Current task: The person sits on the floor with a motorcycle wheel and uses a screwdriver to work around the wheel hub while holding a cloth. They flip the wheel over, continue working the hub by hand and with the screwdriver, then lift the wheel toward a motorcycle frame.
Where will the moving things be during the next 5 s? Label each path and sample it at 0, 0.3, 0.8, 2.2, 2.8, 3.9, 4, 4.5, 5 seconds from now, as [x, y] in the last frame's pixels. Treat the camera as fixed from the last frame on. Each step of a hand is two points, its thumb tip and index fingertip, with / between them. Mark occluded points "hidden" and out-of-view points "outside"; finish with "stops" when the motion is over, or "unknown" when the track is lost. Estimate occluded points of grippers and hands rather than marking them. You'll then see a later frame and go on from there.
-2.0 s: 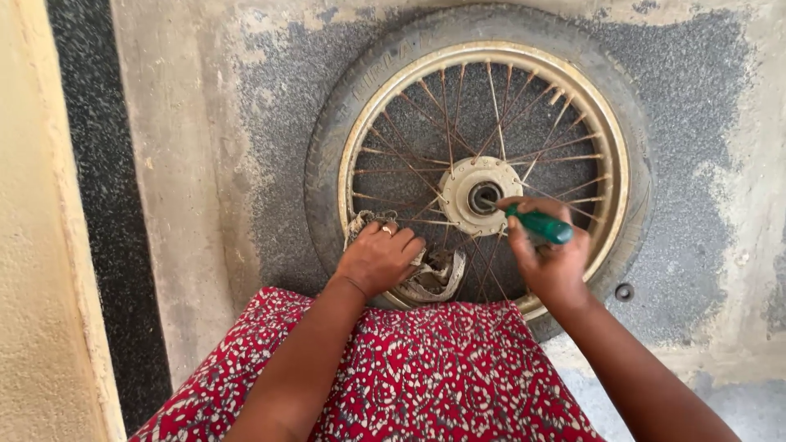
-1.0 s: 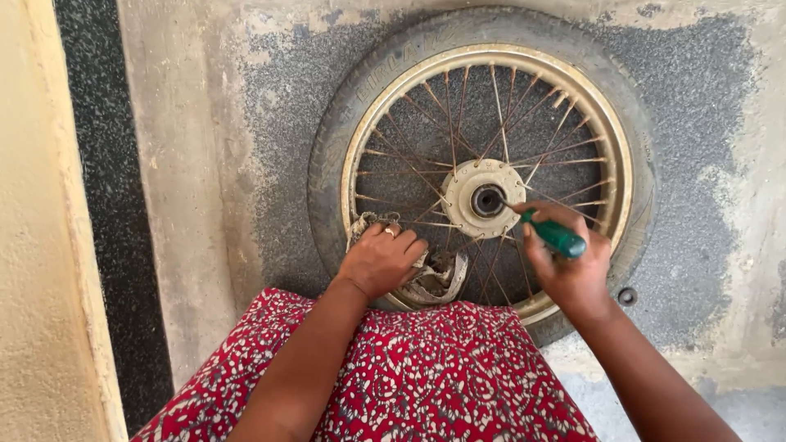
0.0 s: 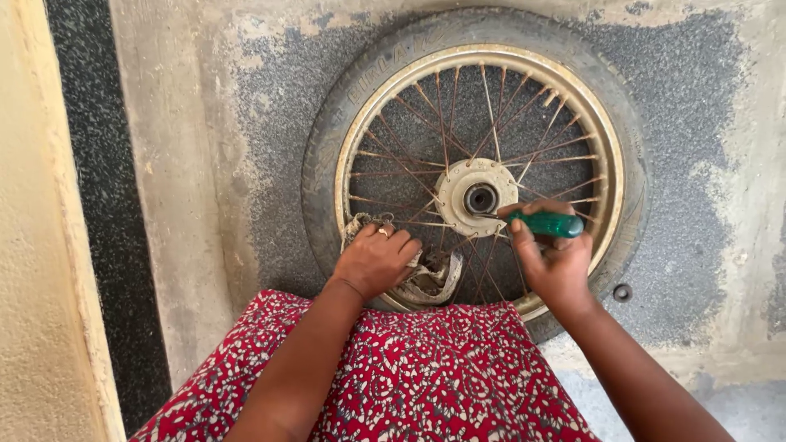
green-handled screwdriver: [534, 222] [535, 220] [524, 237] [526, 216] [522, 215] [526, 226] [536, 212] [520, 227] [517, 226]
right hand: [514, 225]/[525, 213] [512, 220]/[525, 210] [511, 230]/[519, 220] [508, 210]/[517, 202] [511, 211]/[517, 200] [505, 222]/[515, 212] [518, 212]/[527, 202] [503, 219]/[511, 211] [503, 220]/[513, 212]

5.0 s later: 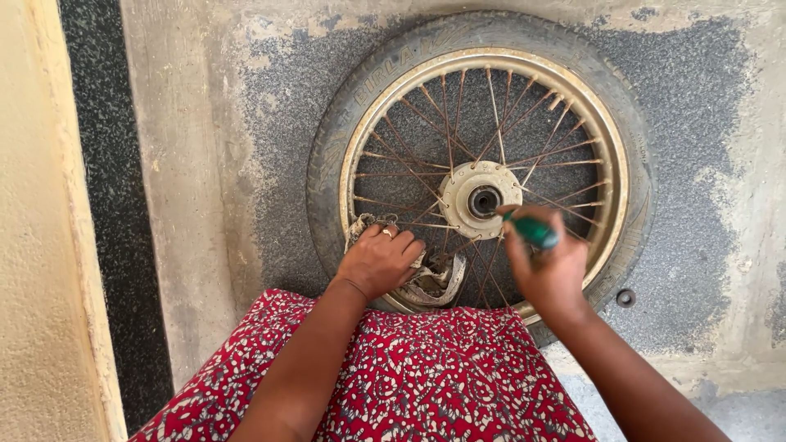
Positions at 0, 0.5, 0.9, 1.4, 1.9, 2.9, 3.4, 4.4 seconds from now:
green-handled screwdriver: [526, 227] [559, 203] [535, 191] [512, 222] [550, 210] [535, 210] [565, 219] [530, 285]
right hand: [512, 222]/[522, 213] [550, 198]/[563, 191] [521, 198]/[526, 190] [500, 226]/[503, 207] [536, 211]/[549, 199] [520, 206]/[528, 199] [565, 211]/[570, 205] [521, 281]/[521, 279]

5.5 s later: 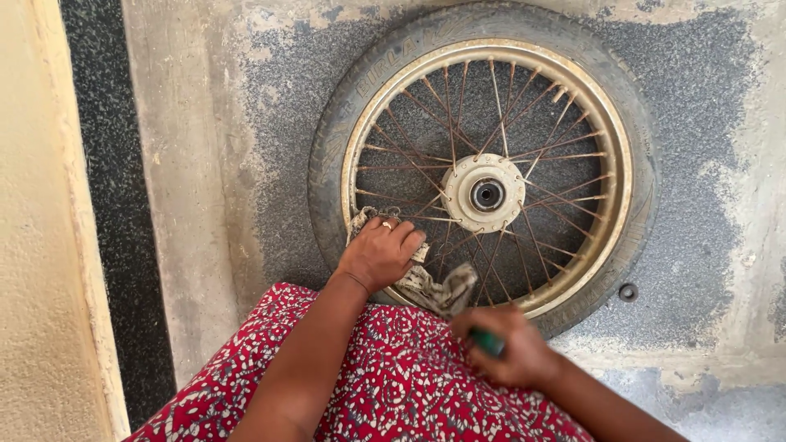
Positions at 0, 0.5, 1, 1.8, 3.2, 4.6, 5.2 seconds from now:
green-handled screwdriver: [479, 335] [542, 265] [529, 259] [483, 284] [467, 358] [444, 329] [500, 295]
right hand: [474, 343]/[461, 335] [549, 261]/[550, 252] [530, 251]/[531, 251] [468, 278]/[482, 273] [461, 357]/[448, 349] [455, 339]/[436, 332] [487, 307]/[480, 296]

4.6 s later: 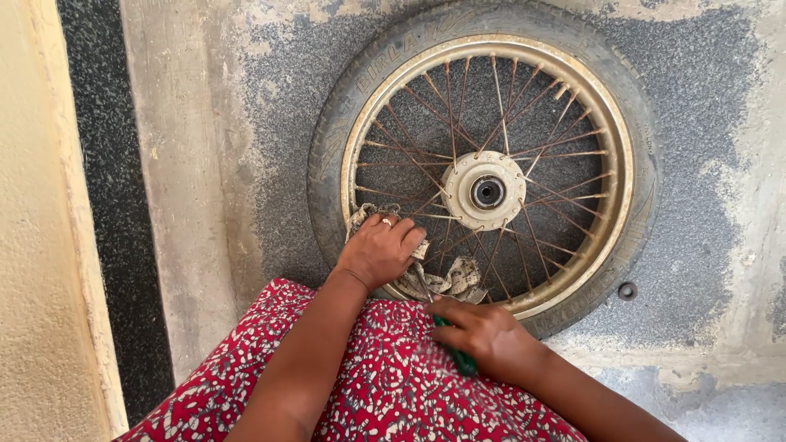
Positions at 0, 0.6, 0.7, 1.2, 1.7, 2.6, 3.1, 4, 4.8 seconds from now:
green-handled screwdriver: [443, 328] [500, 291] [535, 260] [552, 224] [541, 223] [548, 211] [469, 274] [448, 339] outside
left hand: [411, 251]/[419, 231] [409, 249]/[417, 232] [406, 251]/[417, 233] [407, 252]/[416, 234] [407, 253]/[417, 232] [408, 253]/[416, 234] [407, 256]/[418, 230] [407, 256]/[416, 231] [403, 269]/[414, 245]
right hand: [454, 338]/[436, 331] [486, 306]/[479, 294] [514, 272]/[517, 258] [529, 226]/[540, 222] [505, 236]/[517, 225] [522, 221]/[532, 214] [456, 283]/[460, 274] [451, 356]/[443, 344] [505, 297]/[510, 291]

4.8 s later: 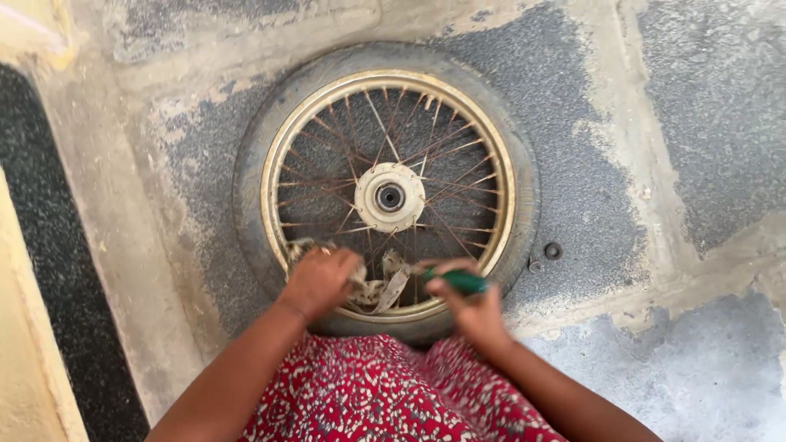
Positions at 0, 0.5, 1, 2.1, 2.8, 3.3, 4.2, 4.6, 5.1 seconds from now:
spoked motorcycle wheel: [387, 193] [387, 193] [387, 193] [387, 193] [398, 126] [340, 96] outside outside [333, 46]
green-handled screwdriver: [450, 280] [593, 284] [574, 316] [568, 295] stops
stained beige cloth: [366, 285] [358, 295] [358, 300] [268, 287] [348, 212] [121, 175] stops
left hand: [352, 281]/[356, 258] [412, 351]/[409, 306] [409, 357]/[406, 302] [197, 303]/[217, 260] [392, 258]/[385, 190] [446, 259]/[436, 102] [339, 123]/outside [305, 146]/outside [320, 126]/outside
right hand: [430, 284]/[433, 278] [570, 282]/[578, 281] [548, 309]/[548, 302] [516, 261]/[485, 281] [588, 145]/[553, 170] [543, 28]/[515, 103] [338, 79]/[339, 66] [361, 45]/[357, 20] [353, 65]/[355, 31]

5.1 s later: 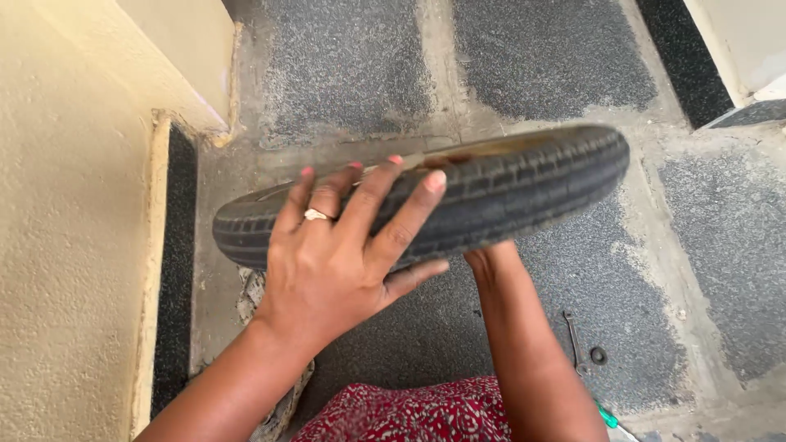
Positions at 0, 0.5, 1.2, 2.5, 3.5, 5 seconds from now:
spoked motorcycle wheel: [424, 196] [480, 226] [368, 204] [421, 280] [445, 289] [445, 287]
left hand: [438, 263]/[438, 171] [439, 309]/[399, 200] [290, 222]/[220, 178] [353, 378]/[315, 394] [370, 304]/[368, 288] [367, 304]/[367, 292]
right hand: [429, 206]/[434, 184] [460, 224]/[470, 189] [448, 241]/[450, 242] [494, 351]/[502, 340] [493, 301]/[501, 280] [468, 298]/[469, 285]

